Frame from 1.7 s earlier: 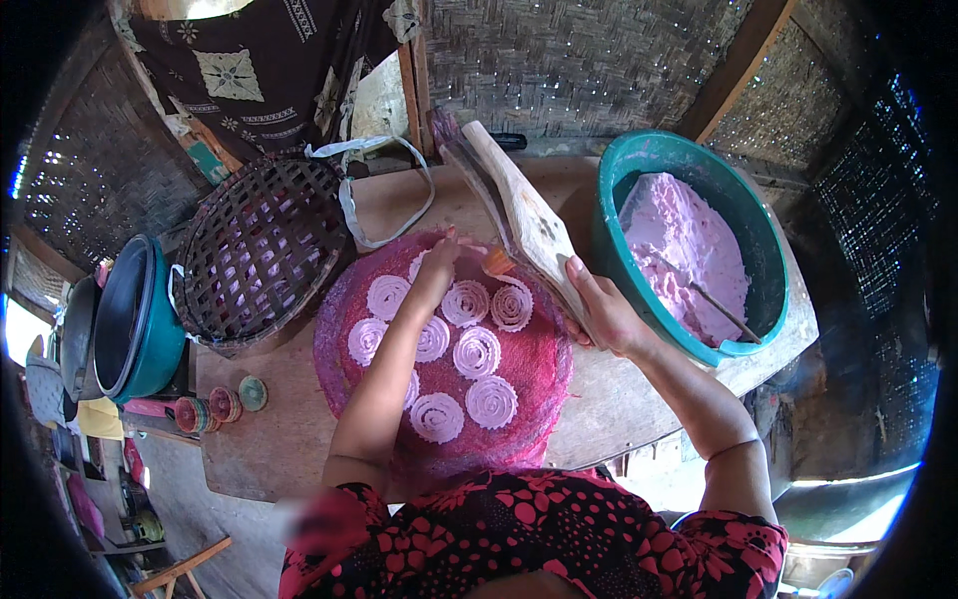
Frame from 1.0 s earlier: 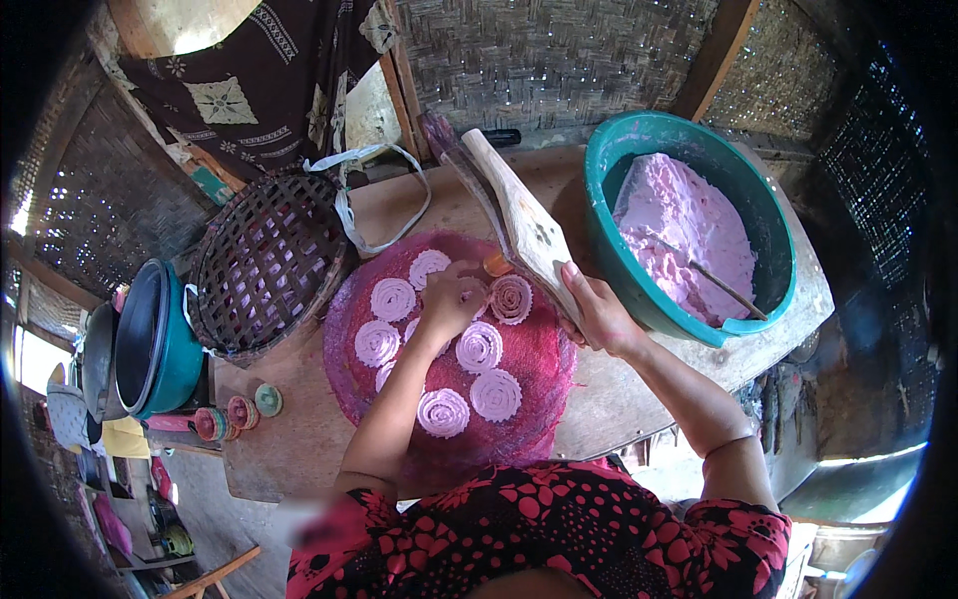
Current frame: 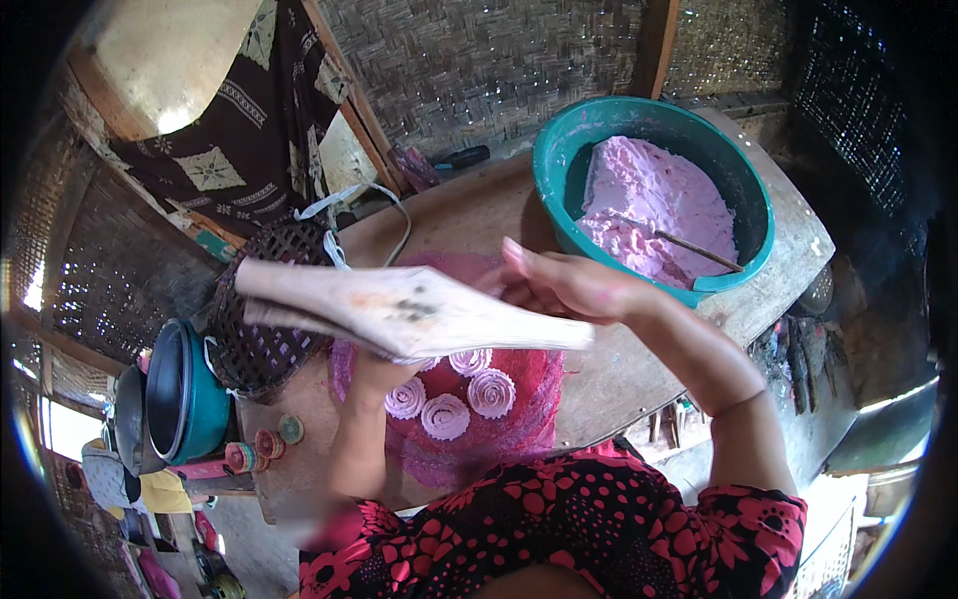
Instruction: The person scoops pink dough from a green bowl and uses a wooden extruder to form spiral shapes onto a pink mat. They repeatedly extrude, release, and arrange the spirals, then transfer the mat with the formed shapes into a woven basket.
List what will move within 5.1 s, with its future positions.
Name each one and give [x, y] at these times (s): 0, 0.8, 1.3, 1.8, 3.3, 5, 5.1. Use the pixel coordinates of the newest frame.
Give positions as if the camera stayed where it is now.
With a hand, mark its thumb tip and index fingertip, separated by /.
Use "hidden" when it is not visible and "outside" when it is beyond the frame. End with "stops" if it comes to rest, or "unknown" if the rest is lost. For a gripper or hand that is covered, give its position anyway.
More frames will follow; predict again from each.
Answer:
wooden extruder plunger: [412, 307] [371, 425] [546, 392] [612, 307] hidden [437, 207] [443, 207]
wooden extruder barrel with brass nozzle: [392, 344] [379, 453] [579, 420] [498, 307] [434, 221] [593, 167] [602, 175]
wooden dough spatula: [677, 241] [677, 241] [677, 241] hidden [612, 200] [689, 170] [685, 177]
left hand: [432, 339]/[427, 305] [400, 435]/[386, 414] [574, 444]/[591, 413] [522, 377]/[528, 349] [467, 212]/[442, 195] [604, 184]/[580, 151] [609, 184]/[584, 151]
right hand: [510, 255]/[486, 301] [500, 375]/[483, 340] [564, 325]/[545, 316] [533, 252]/[544, 211] [633, 203]/[631, 201] [728, 202]/[707, 166] [721, 202]/[698, 167]

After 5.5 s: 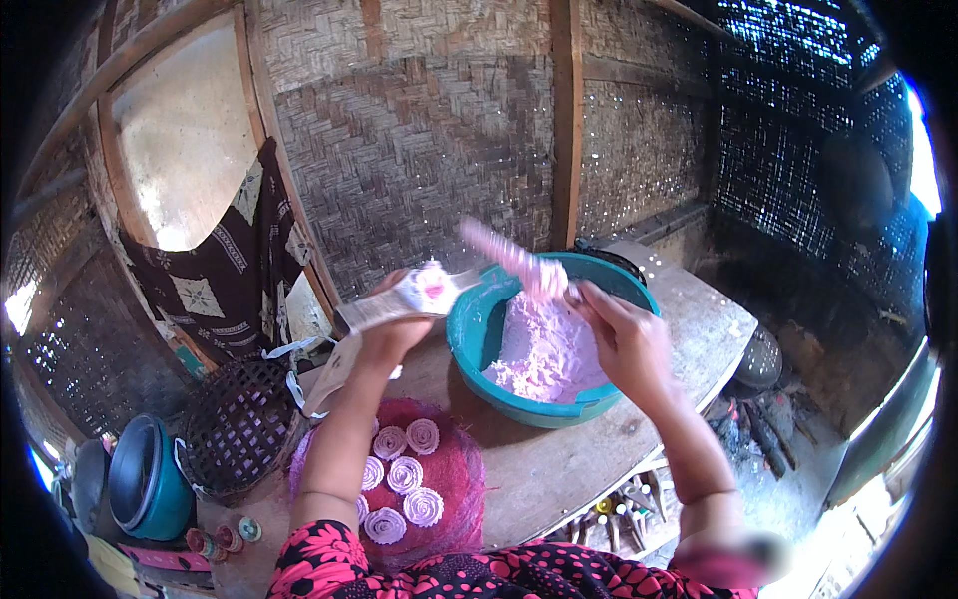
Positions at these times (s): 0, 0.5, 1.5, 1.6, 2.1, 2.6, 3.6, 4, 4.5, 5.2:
wooden extruder plunger: [341, 367] [352, 359] [353, 322] [362, 350] [531, 375] [497, 434] [484, 399] [489, 387] [484, 385] [473, 408]
wooden extruder barrel with brass nozzle: [422, 294] [451, 290] [462, 443] [470, 435] [398, 454] [421, 467] [422, 439] [420, 431] [417, 427] [423, 435]
wooden dough spatula: [536, 274] [524, 303] [565, 367] stops
left hand: [447, 295]/[439, 281] [461, 292]/[445, 274] [367, 340]/[369, 339] [379, 363]/[371, 350] [433, 469]/[435, 444] [471, 499]/[482, 463] [348, 391]/[367, 378] [335, 380]/[358, 367] [337, 365]/[359, 359] [411, 451]/[417, 451]
right hand: [586, 319]/[575, 287] [545, 343]/[537, 321] [499, 382]/[422, 413] [507, 385]/[442, 411] [477, 476]/[483, 362] [489, 498]/[462, 424] [468, 420]/[479, 449] [467, 415]/[487, 445] [468, 417]/[486, 442] [474, 433]/[479, 461]

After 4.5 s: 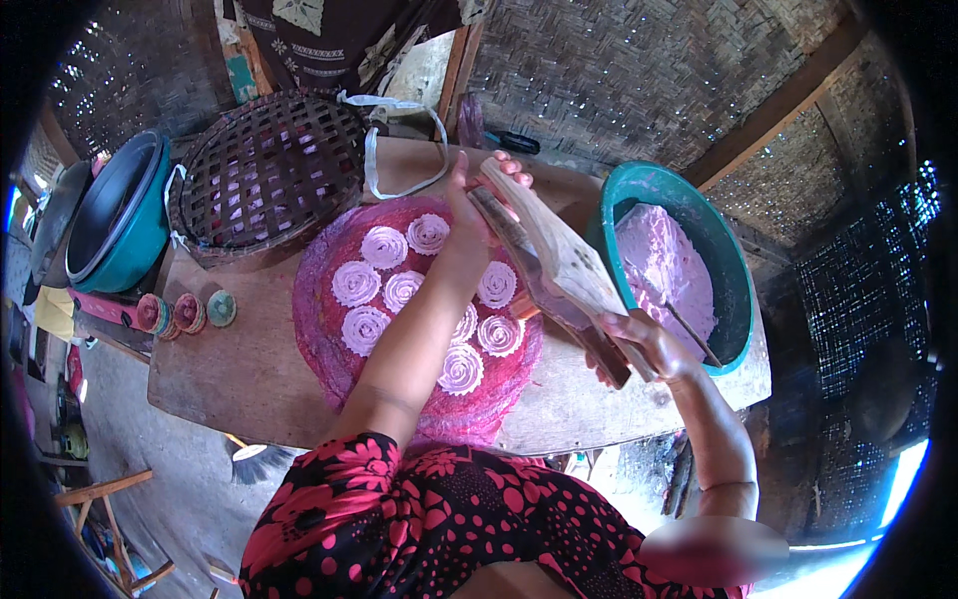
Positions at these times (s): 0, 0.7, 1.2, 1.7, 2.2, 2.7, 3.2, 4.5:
wooden extruder plunger: [572, 265] [553, 279] [597, 315] [573, 412] [595, 413] stops
wooden extruder barrel with brass nozzle: [551, 297] [522, 299] [563, 325] [591, 392] [596, 386] stops
round pink mesh mat with dough spirals: [421, 307] [421, 307] [421, 307] [421, 304] [421, 301] [436, 306] [439, 308] [272, 169]
left hand: [456, 153]/[493, 162] [467, 291]/[468, 292] [476, 334]/[478, 326] [314, 272]/[314, 281] [312, 304]/[313, 302] [339, 306]/[331, 300] [350, 291]/[338, 289] [204, 169]/[200, 167]
right hand: [606, 318]/[590, 348] [580, 329]/[552, 354] [604, 385]/[583, 384] [592, 454]/[628, 415] [587, 345]/[583, 334] [524, 298]/[535, 297] [530, 289]/[538, 292] [350, 149]/[356, 144]

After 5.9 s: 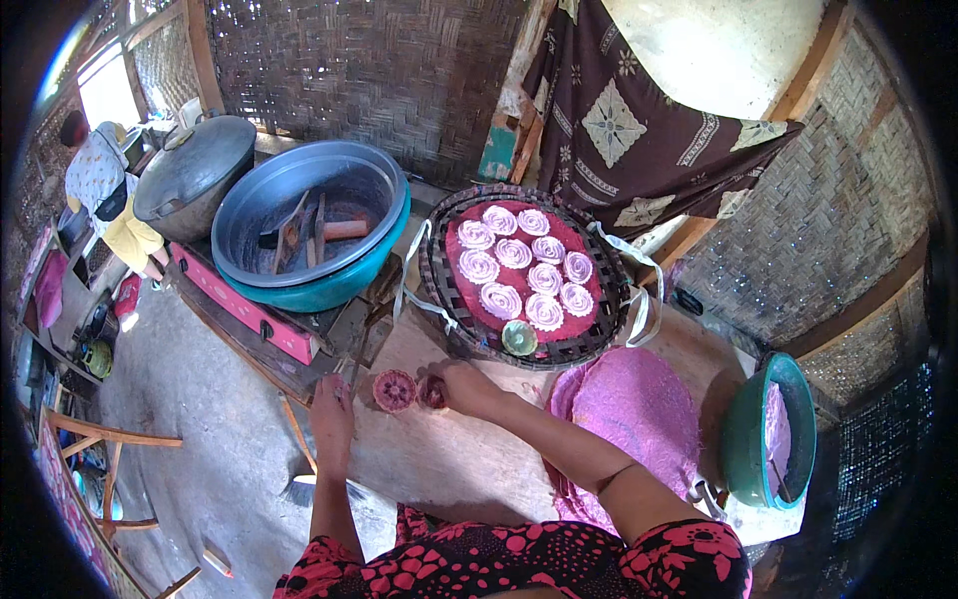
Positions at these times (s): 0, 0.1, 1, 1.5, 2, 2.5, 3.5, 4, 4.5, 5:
short stack of small red cups: [433, 392] [441, 384] [579, 233] [539, 427] [502, 470] stops
round open bamboo lattice tray: hidden hidden hidden hidden hidden hidden hidden outside [730, 545] hidden
left hand: [344, 387]/[337, 379] [344, 388]/[338, 380] [344, 392]/[340, 386] [336, 394]/[336, 389] [401, 342]/[382, 311] [684, 447]/[696, 414] [691, 456]/[699, 436] [706, 550]/[720, 535] [683, 533]/[698, 502] [666, 446]/[672, 433]
right hand: [435, 380]/[426, 374] [445, 366]/[436, 361] [588, 226]/[594, 230] [534, 417]/[531, 415] [680, 474]/[683, 466] outside unknown

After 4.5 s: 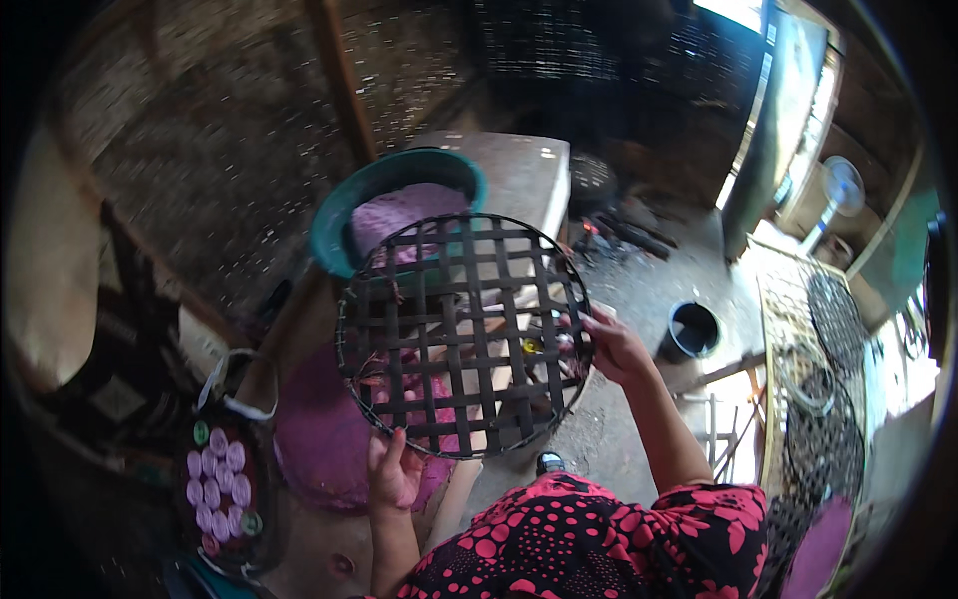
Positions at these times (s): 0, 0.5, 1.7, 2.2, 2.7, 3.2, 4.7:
round open bamboo lattice tray: [465, 335] [806, 384] hidden hidden hidden hidden hidden
round dark bamboo lattice tray: hidden hidden [406, 177] [438, 133] [425, 67] [214, 422] [223, 489]
left hand: [401, 434]/[384, 398] [321, 431]/[323, 410] [326, 345]/[317, 350] [329, 363]/[325, 364] [296, 408]/[286, 399] [246, 520]/[234, 512] [261, 555]/[249, 568]
right hand: [596, 313]/[579, 304] [811, 408]/[805, 402] [439, 186]/[440, 191] [486, 147]/[496, 141] [529, 93]/[535, 82] [304, 350]/[293, 337] [254, 430]/[248, 416]

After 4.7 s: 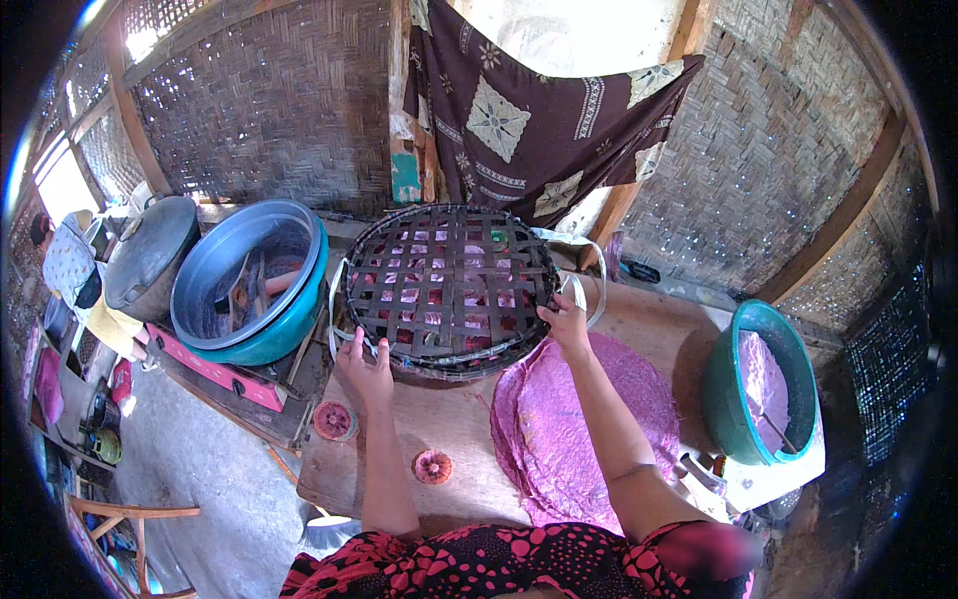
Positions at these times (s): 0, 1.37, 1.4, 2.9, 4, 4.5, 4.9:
round dark bamboo lattice tray: [451, 285] [593, 317] [592, 323] [641, 302] [661, 288] [648, 284] [645, 283]
left hand: [384, 345]/[356, 328] [481, 333]/[471, 296] [483, 333]/[468, 294] [552, 386]/[542, 365] [565, 389]/[562, 361] [627, 335]/[618, 304] [617, 326]/[609, 314]
right hand: [537, 310]/[544, 294] [707, 386]/[693, 366] [704, 389]/[690, 370] [718, 411]/[710, 384] [729, 402]/[720, 373] [723, 405]/[712, 376] [721, 403]/[709, 378]

